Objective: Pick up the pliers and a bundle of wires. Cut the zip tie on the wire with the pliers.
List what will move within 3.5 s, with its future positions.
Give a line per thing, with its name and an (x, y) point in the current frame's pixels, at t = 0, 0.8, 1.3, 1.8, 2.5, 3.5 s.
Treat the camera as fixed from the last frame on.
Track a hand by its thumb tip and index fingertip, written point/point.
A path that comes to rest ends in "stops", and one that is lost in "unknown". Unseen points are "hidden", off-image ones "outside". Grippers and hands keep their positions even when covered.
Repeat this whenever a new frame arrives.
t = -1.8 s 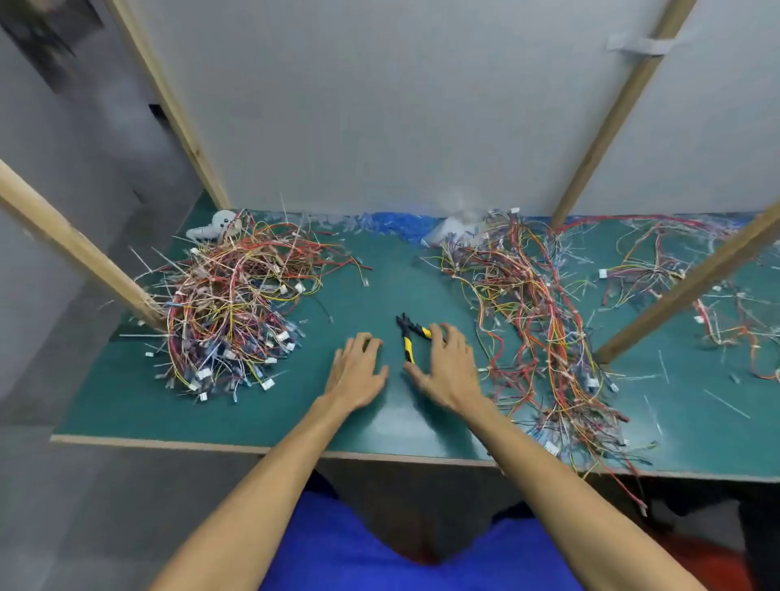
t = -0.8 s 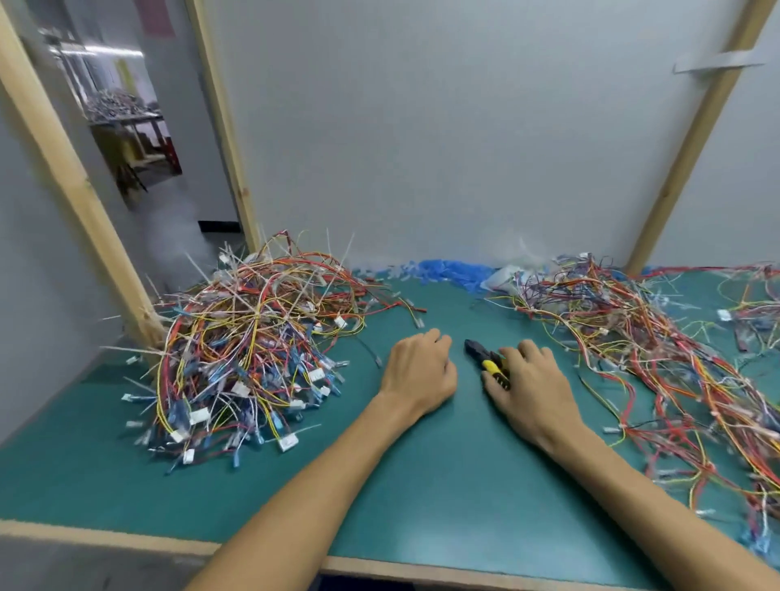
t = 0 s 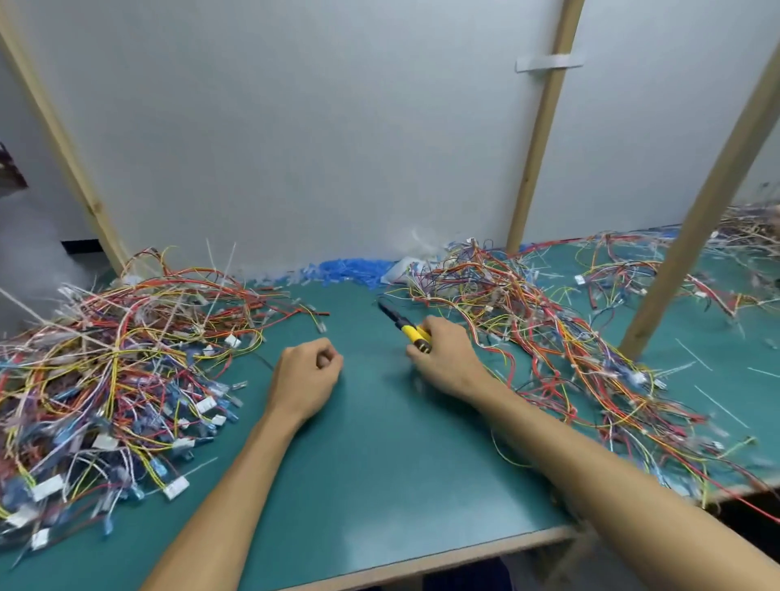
yellow and black cutting pliers: (412, 331) (434, 336) (433, 337) (434, 338) (443, 321) (438, 325)
multicolored zip-tied wire bundle: hidden hidden hidden (86, 158) (255, 175) (360, 393)
left hand: (336, 361)/(332, 370) (295, 342)/(300, 340) (146, 271)/(148, 264) (90, 164)/(92, 163) (258, 123)/(273, 117) (364, 392)/(376, 338)
right hand: (415, 345)/(426, 345) (431, 350)/(443, 338) (428, 353)/(440, 340) (428, 355)/(440, 342) (430, 331)/(442, 322) (416, 325)/(417, 325)

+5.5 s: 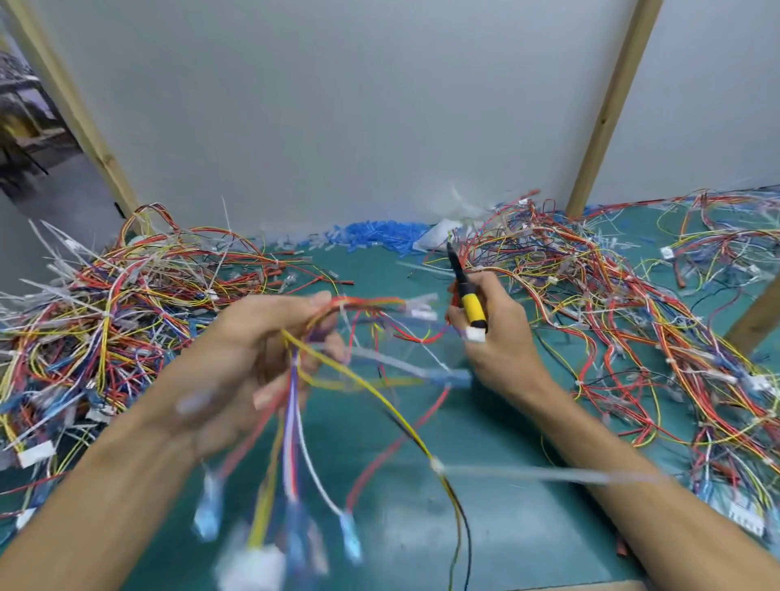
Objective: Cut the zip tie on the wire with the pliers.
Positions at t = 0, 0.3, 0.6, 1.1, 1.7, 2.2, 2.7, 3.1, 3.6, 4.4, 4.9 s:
yellow and black cutting pliers: (469, 300) (461, 304) (458, 304) (463, 313) (471, 327) (474, 329) (478, 338) stops
multicolored zip-tied wire bundle: (335, 323) (367, 312) (383, 319) (356, 270) (346, 284) (345, 269) (370, 247) (390, 288) (400, 292) (390, 303) (386, 320)
right hand: (450, 309)/(455, 295) (441, 313)/(447, 298) (449, 317)/(448, 275) (455, 325)/(456, 261) (459, 341)/(465, 303) (463, 342)/(468, 309) (481, 289)/(483, 238) (517, 277)/(522, 221) (509, 283)/(523, 216) (548, 271)/(515, 234) (542, 277)/(505, 243)

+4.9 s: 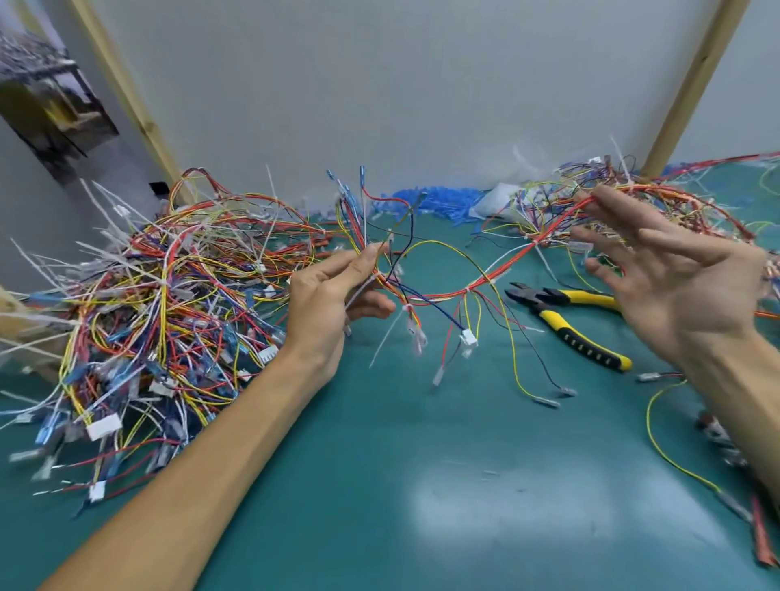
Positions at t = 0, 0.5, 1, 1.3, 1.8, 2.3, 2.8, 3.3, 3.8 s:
multicolored zip-tied wire bundle: (457, 290) (437, 226) (450, 264) (460, 293) (446, 304) (434, 290) (430, 313) (432, 329) (449, 337)
left hand: (372, 252)/(385, 251) (394, 287)/(385, 225) (408, 280)/(414, 250) (444, 322)/(456, 311) (441, 344)/(448, 315) (429, 353)/(444, 268) (425, 332)/(451, 299) (423, 351)/(439, 334) (466, 337)/(445, 351)
right hand: (648, 239)/(600, 200) (648, 241)/(602, 197) (654, 238)/(611, 187) (638, 245)/(596, 195) (633, 248)/(586, 200) (619, 260)/(565, 212) (598, 278)/(561, 215) (562, 295)/(538, 230) (549, 303)/(523, 235)

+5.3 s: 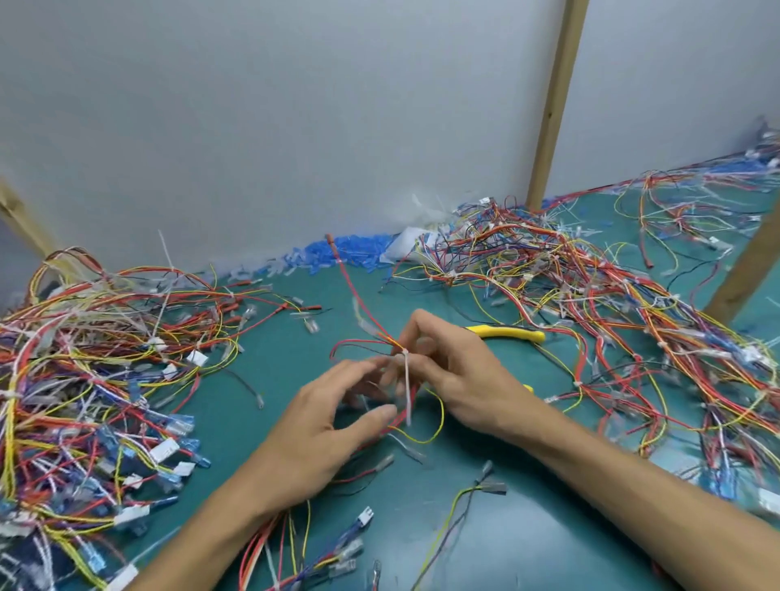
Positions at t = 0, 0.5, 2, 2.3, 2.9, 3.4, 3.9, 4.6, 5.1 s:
yellow and black cutting pliers: (490, 345) (490, 345) (490, 345) (490, 345) (490, 345) (452, 309) (397, 356) (388, 365) (393, 359)
multicolored zip-tied wire bundle: (366, 408) (330, 417) (315, 442) (315, 452) (290, 441) (291, 449) (298, 451) stops
left hand: (398, 409)/(395, 359) (366, 420)/(393, 385) (358, 379)/(365, 368) (356, 383)/(367, 366) (313, 359)/(312, 341) (313, 352)/(306, 338) (309, 349)/(300, 340) (328, 354)/(320, 348) (322, 353)/(313, 345)
right hand: (395, 356)/(403, 357) (408, 334)/(408, 343) (391, 370)/(406, 370) (405, 366)/(418, 364) (451, 365)/(478, 309) (452, 312)/(472, 335) (394, 368)/(407, 366) (384, 378)/(400, 376) (386, 372)/(402, 364)

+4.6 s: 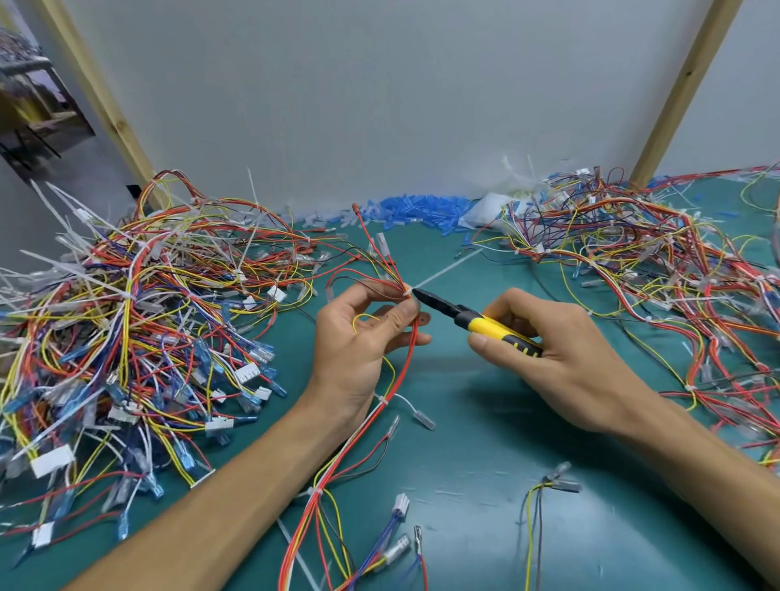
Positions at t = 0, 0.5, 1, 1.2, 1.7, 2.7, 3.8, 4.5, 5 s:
yellow and black cutting pliers: (485, 325) (490, 315) (489, 315) (488, 310) (485, 315) (477, 313) (486, 325) (455, 348) (499, 335)
multicolored zip-tied wire bundle: (381, 403) (381, 401) (378, 402) (377, 401) (380, 405) (371, 408) (328, 451) (329, 472) (338, 467)
left hand: (414, 306)/(407, 299) (411, 303)/(402, 294) (410, 304)/(402, 297) (407, 301)/(399, 295) (414, 307)/(407, 301) (438, 309)/(369, 319) (406, 306)/(409, 306) (400, 306)/(411, 304) (397, 299)/(413, 293)
right hand: (475, 339)/(488, 340) (477, 334)/(491, 329) (482, 330)/(493, 327) (481, 333)/(492, 329) (479, 331)/(489, 328) (485, 322)/(494, 342) (488, 321)/(496, 339) (474, 340)/(478, 333) (466, 348)/(489, 327)

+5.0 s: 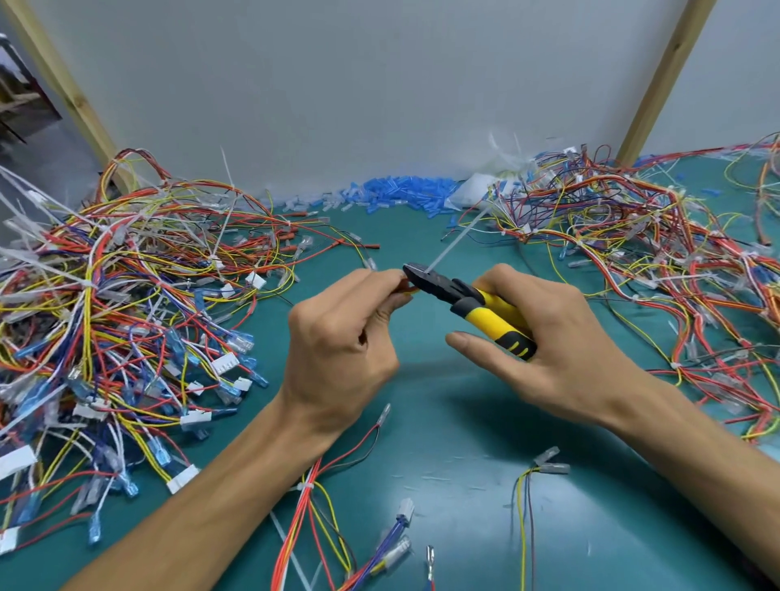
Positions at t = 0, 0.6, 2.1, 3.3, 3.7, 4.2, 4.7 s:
yellow and black cutting pliers: (483, 311) (478, 314) (490, 322) (498, 324) (493, 325) (503, 327) (500, 331)
multicolored zip-tied wire bundle: (322, 457) (319, 458) (324, 466) (325, 467) (324, 471) stops
left hand: (379, 282)/(396, 276) (377, 286)/(394, 282) (388, 284)/(403, 283) (388, 304)/(412, 300) (393, 302)/(409, 296) (403, 311)/(423, 303) (399, 309)/(418, 303)
right hand: (452, 331)/(476, 309) (456, 333)/(487, 333) (453, 335)/(505, 333) (475, 328)/(493, 316) (470, 332)/(508, 331) (483, 323)/(505, 331) (479, 328)/(499, 340)

